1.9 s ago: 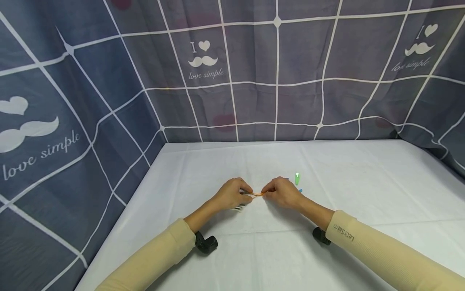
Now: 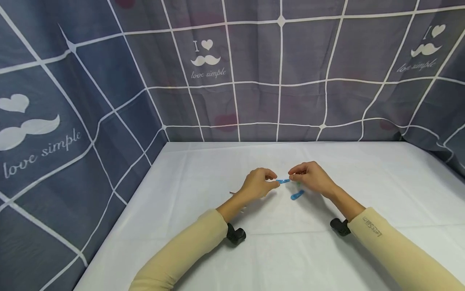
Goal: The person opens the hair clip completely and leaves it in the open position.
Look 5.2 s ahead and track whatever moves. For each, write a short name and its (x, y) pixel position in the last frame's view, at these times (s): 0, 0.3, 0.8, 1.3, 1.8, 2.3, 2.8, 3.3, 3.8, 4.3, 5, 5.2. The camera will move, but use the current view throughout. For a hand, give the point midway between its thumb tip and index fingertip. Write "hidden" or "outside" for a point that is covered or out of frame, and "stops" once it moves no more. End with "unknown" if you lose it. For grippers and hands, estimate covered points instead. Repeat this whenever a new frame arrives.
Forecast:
blue hair clip: (283, 181) (284, 181) (283, 181) (283, 181) (283, 181) (283, 181) (275, 181) (264, 194) (264, 201) (263, 203) stops
left hand: (278, 182) (279, 181) (278, 182) (277, 183) (277, 184) (277, 184) (271, 185) (260, 199) (259, 206) (258, 209) (258, 212) (258, 213)
right hand: (290, 177) (288, 176) (289, 181) (289, 182) (289, 185) (289, 185) (281, 187) (268, 199) (266, 206) (266, 208) (266, 211) (266, 212)

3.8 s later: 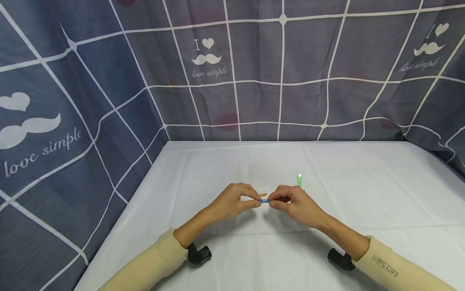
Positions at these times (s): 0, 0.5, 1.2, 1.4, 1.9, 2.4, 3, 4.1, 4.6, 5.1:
left hand: (260, 206) (259, 208) (259, 211) (258, 213) (259, 215) (259, 216) (258, 210) (253, 207) stops

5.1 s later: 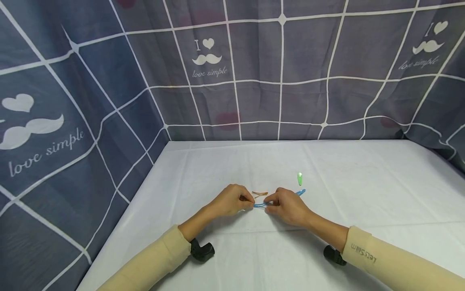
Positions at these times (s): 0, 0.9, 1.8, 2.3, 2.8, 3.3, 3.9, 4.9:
left hand: (252, 207) (253, 207) (279, 193) (293, 190) (296, 194) stops
right hand: (265, 209) (265, 206) (287, 197) (302, 186) (304, 190) (303, 193) stops

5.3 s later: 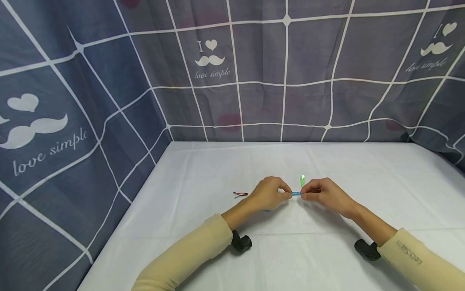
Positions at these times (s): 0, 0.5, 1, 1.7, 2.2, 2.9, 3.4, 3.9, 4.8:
blue hair clip: (296, 193) (286, 199) (281, 204) (283, 208) (284, 209) (282, 206) (281, 201) (284, 193) (284, 195)
left hand: (292, 197) (280, 203) (276, 207) (277, 213) (278, 214) (275, 211) (275, 208) (277, 198) (278, 198)
right hand: (302, 199) (290, 205) (284, 209) (286, 213) (288, 214) (285, 210) (285, 207) (288, 197) (288, 198)

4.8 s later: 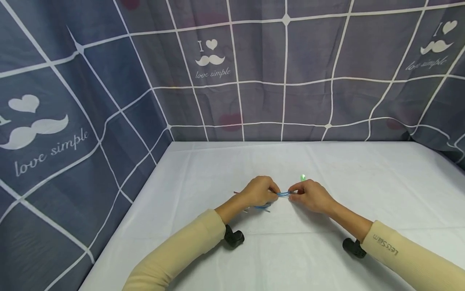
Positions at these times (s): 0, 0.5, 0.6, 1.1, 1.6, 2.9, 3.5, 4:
left hand: (278, 197) (277, 198) (277, 198) (278, 199) (284, 194) (300, 186) (297, 188) (297, 189)
right hand: (289, 197) (290, 199) (290, 199) (290, 199) (292, 195) (304, 184) (306, 188) (306, 189)

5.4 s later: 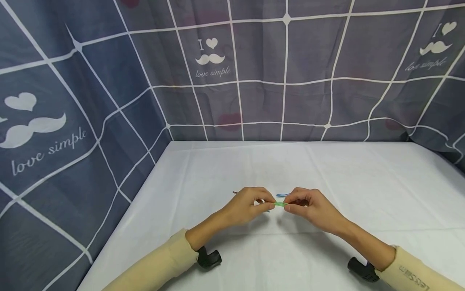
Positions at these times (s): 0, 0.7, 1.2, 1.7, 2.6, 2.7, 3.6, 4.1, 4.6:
green hair clip: (280, 204) (282, 209) (283, 212) (283, 213) (284, 213) (283, 212) (284, 208) stops
left hand: (274, 209) (276, 215) (277, 218) (278, 220) (278, 219) (278, 218) (279, 214) (277, 209) (277, 211)
right hand: (284, 209) (287, 215) (288, 218) (288, 220) (289, 218) (289, 217) (291, 212) stops

